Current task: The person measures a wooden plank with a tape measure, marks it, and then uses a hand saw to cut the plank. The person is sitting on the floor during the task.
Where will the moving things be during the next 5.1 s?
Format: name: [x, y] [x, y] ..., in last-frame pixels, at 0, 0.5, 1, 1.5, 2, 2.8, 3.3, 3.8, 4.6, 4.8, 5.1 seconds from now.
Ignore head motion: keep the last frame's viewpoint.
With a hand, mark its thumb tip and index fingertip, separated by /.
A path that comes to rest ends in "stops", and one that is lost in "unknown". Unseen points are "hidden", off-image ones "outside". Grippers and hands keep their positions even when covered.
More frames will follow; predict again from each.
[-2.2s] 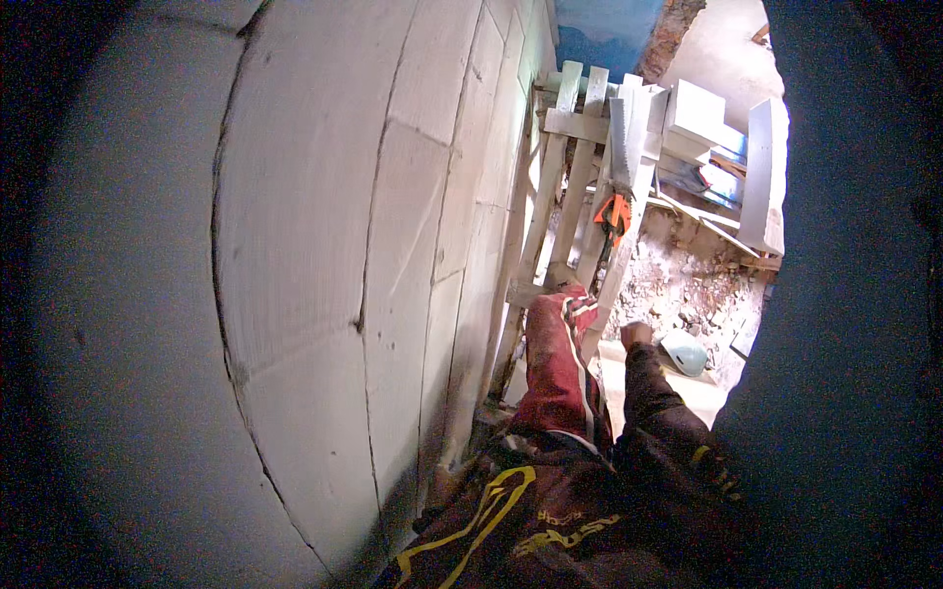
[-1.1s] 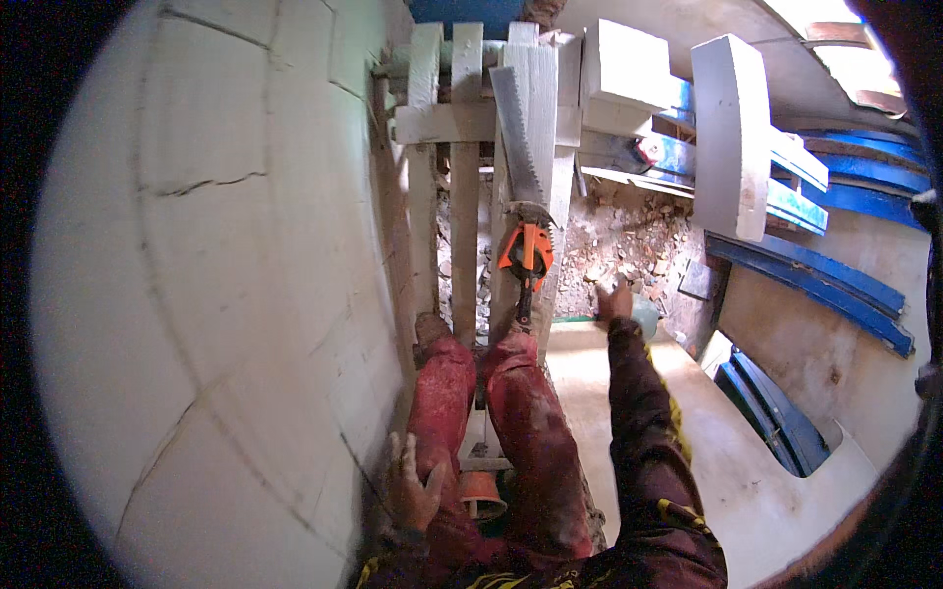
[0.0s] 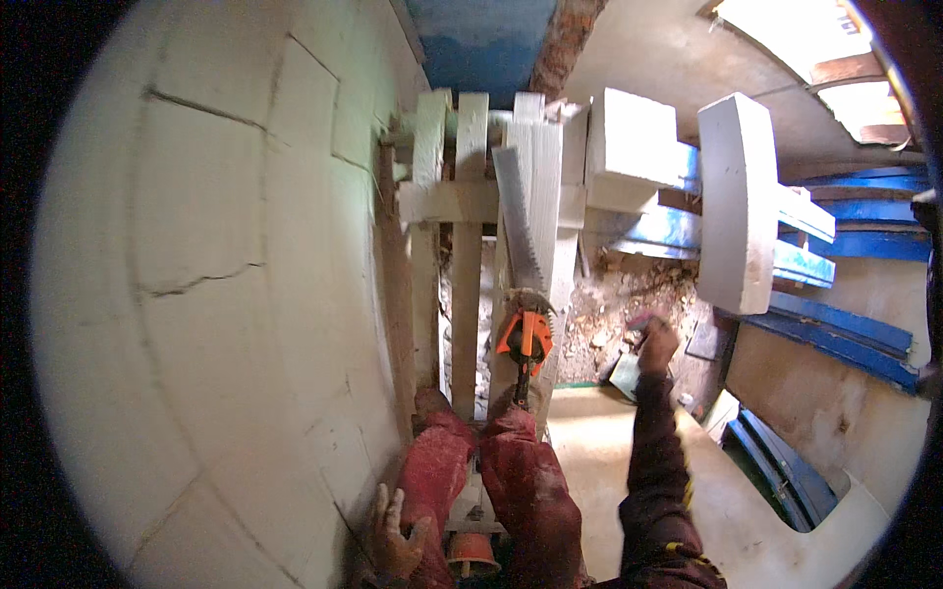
pink and green tape measure: [641, 327] [335, 583] outside hidden hidden hidden outside outside [270, 574] outside outside
left hand: [429, 524]/[395, 491] [346, 546]/[321, 502] unknown
right hand: [652, 318]/[645, 316] [372, 563]/[368, 537] outside unknown

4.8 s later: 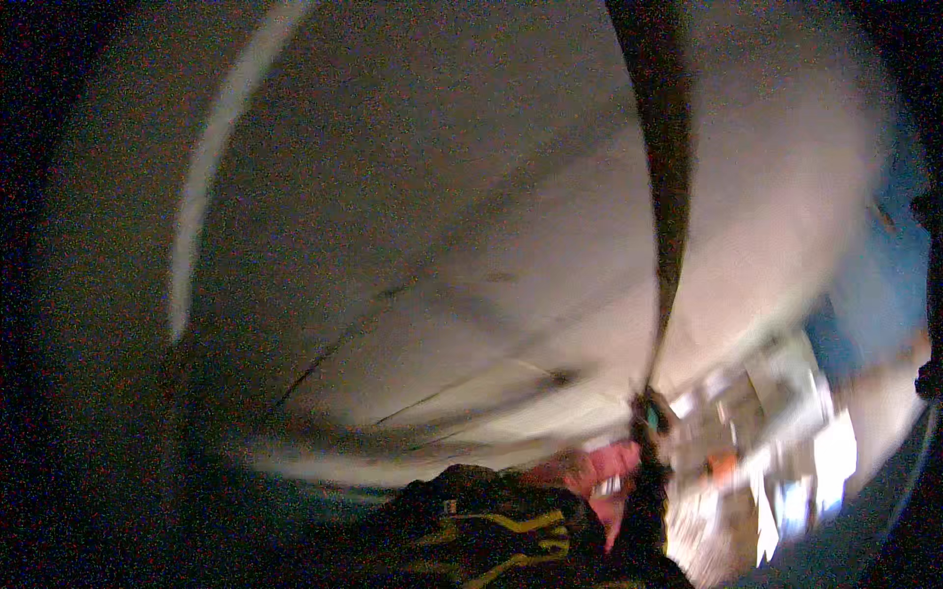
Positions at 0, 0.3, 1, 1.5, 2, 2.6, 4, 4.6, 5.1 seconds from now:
pink and green tape measure: [650, 417] [664, 453] [640, 491] [687, 461] [734, 427] [733, 423] [721, 426] [718, 427] [708, 421]
claw hammer with orange and black handle: [720, 476] [720, 476] [720, 476] [720, 476] [712, 481] [809, 474] [822, 450] stops
hand saw with orange handle: [762, 443] [762, 443] [762, 443] [762, 443] [762, 443] [762, 443] [750, 467] [796, 443] [790, 442]
long white plank-like block: hidden [771, 448] [771, 448] [771, 448] [771, 448] [771, 448] [756, 440] [752, 442] [748, 438]
right hand: [642, 398]/[639, 397] [657, 454]/[676, 435] [663, 484]/[661, 481] [698, 491]/[703, 504] [684, 495]/[686, 496] [782, 488]/[779, 496] [719, 486]/[734, 475] [765, 463]/[777, 454] [764, 465]/[774, 455]

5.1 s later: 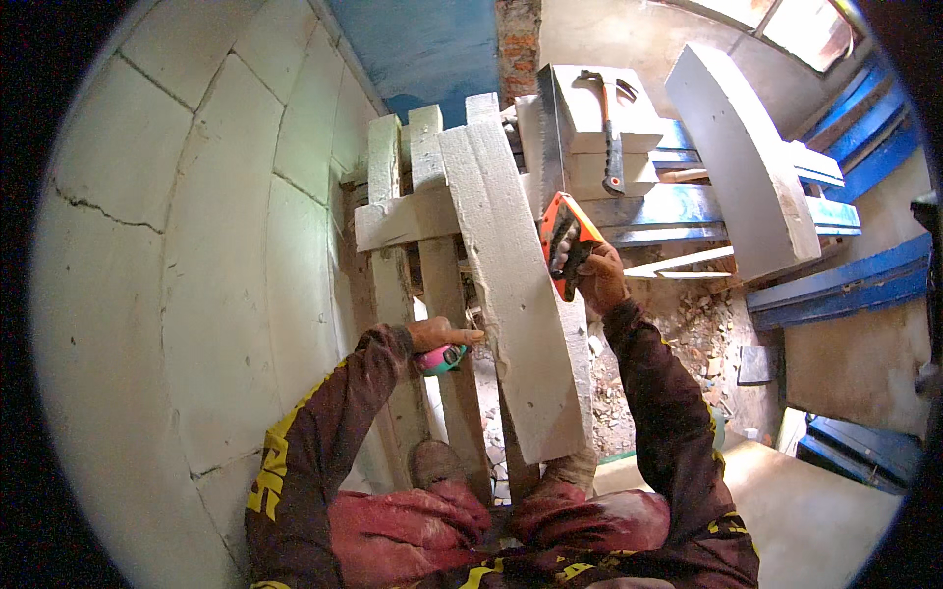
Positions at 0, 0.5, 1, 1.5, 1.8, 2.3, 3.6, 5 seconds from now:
pink and green tape measure: [441, 358] [419, 348] [416, 338] [442, 365] [439, 368] [390, 314] [386, 323] [398, 316]
long white plank-like block: [510, 287] [513, 293] [513, 293] [515, 296] [511, 294] [459, 299] [449, 311] [505, 303]
left hand: [459, 346]/[473, 338] [453, 328]/[442, 345] [441, 322]/[449, 326] [472, 360]/[483, 345] [468, 361]/[473, 343] [410, 291]/[425, 286] [411, 284]/[405, 305] [440, 297]/[455, 287]
right hand: [582, 263]/[569, 236] [601, 246]/[588, 234] [600, 266]/[601, 277] [553, 323]/[552, 326] [534, 332]/[545, 327] [457, 377]/[498, 312] [461, 340]/[471, 320] [419, 291]/[418, 272]

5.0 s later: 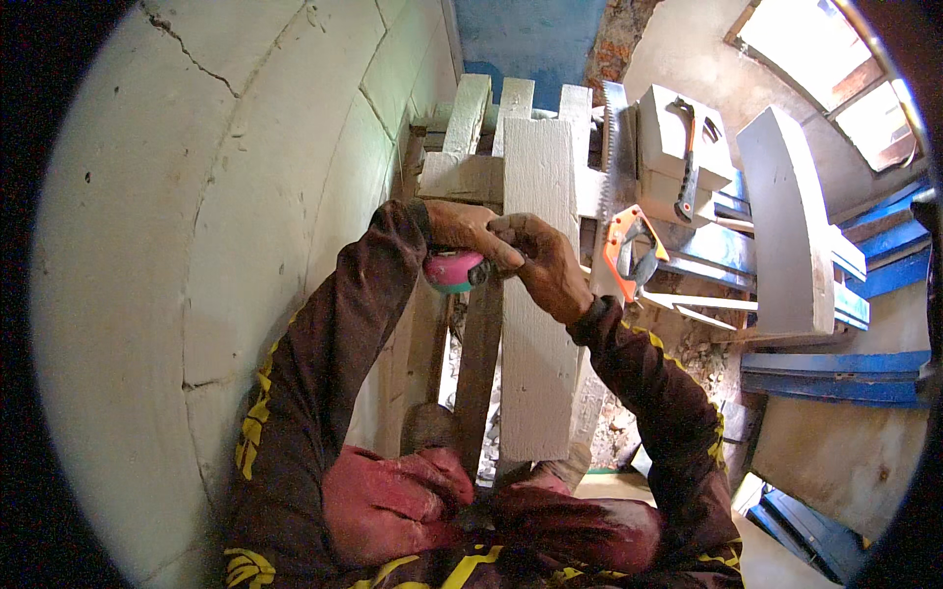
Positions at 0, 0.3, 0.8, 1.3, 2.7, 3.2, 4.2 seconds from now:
pink and green tape measure: [455, 269] [450, 225] [447, 175] [446, 160] [465, 165] [469, 202] [469, 208]
left hand: [511, 263]/[518, 258] [502, 213]/[508, 218] [492, 150]/[487, 161] [496, 135]/[479, 148] [506, 140]/[506, 135] [509, 177]/[509, 171] [510, 181]/[508, 176]
right hand: [496, 250]/[496, 232] [487, 201]/[486, 196] [536, 130]/[542, 130] [532, 139]/[540, 133] [521, 136]/[532, 132] [526, 165]/[535, 166] [524, 181]/[532, 175]

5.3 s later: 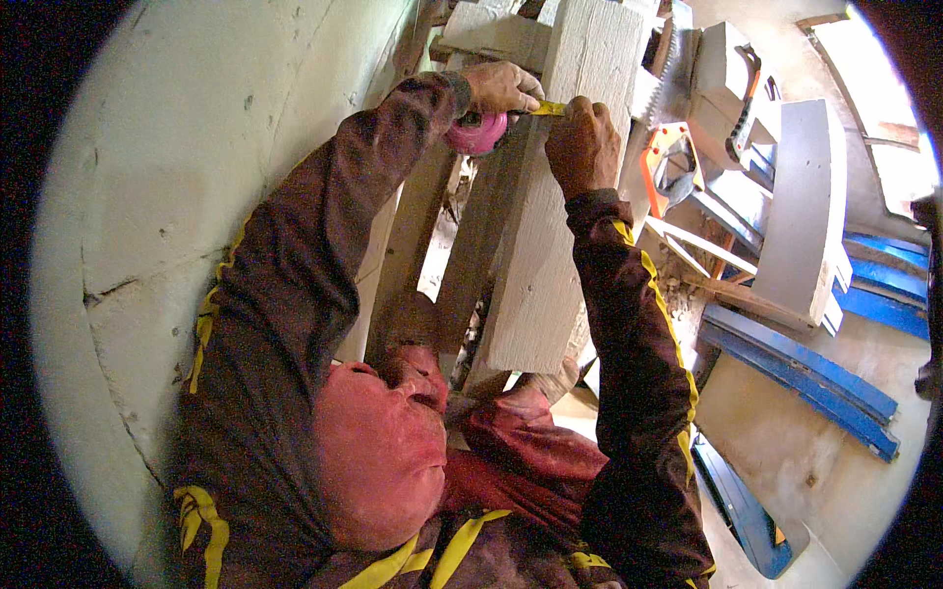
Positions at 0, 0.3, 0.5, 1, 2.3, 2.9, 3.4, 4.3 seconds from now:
pink and green tape measure: [476, 131] [472, 150] [466, 172] [461, 214] [449, 297] [442, 334] [441, 362] [503, 222]
left hand: [536, 110]/[535, 105] [532, 128]/[531, 123] [530, 148]/[527, 142] [523, 182]/[522, 177] [504, 259]/[502, 253] [495, 300]/[493, 296] [488, 339]/[483, 341] [511, 129]/[541, 125]
right hand: [560, 120]/[571, 115] [553, 144]/[567, 135] [551, 162]/[563, 156] [548, 199]/[556, 193] [529, 277]/[538, 273] [521, 315]/[529, 315] [509, 352]/[518, 351] [485, 255]/[575, 155]

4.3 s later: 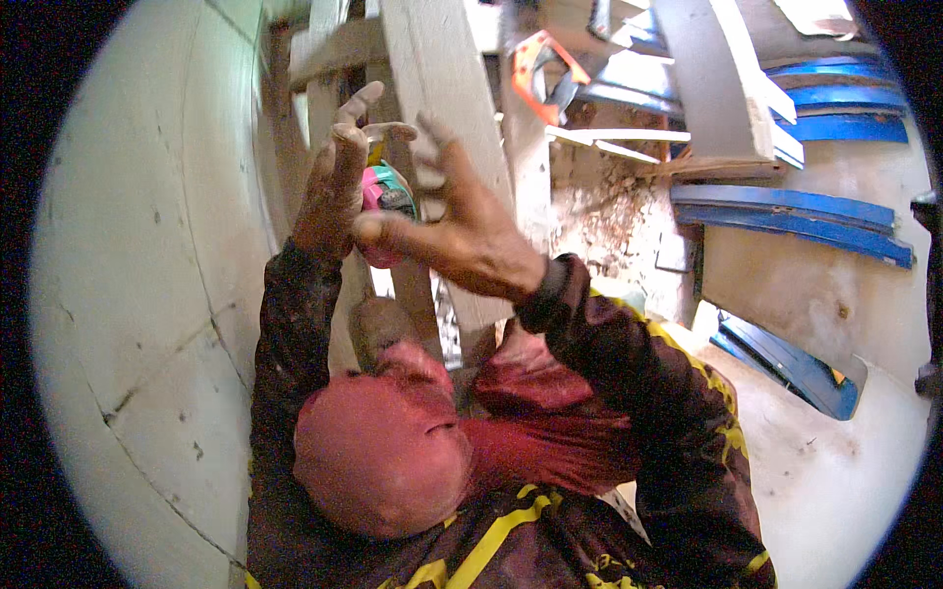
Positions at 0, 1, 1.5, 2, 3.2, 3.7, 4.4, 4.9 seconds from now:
pink and green tape measure: [383, 199] [642, 7] outside stops
hand saw with orange handle: [530, 37] [530, 37] [530, 37] [521, 31] [459, 5] [448, 8] [448, 2] outside
long white plank-like block: [449, 118] [440, 119] [445, 118] [451, 78] [463, 56] [469, 55] [474, 57] [468, 53]
left hand: [347, 124]/[391, 103] [395, 96]/[377, 93] [400, 106]/[397, 108] [401, 54]/[401, 58] outside outside outside outside
right hand: [365, 233]/[418, 112] [650, 3]/[646, 8] [656, 51]/[651, 61] [557, 94]/[554, 100] [476, 90]/[474, 73] [466, 85]/[466, 62] [468, 72]/[474, 47] [489, 66]/[485, 46]

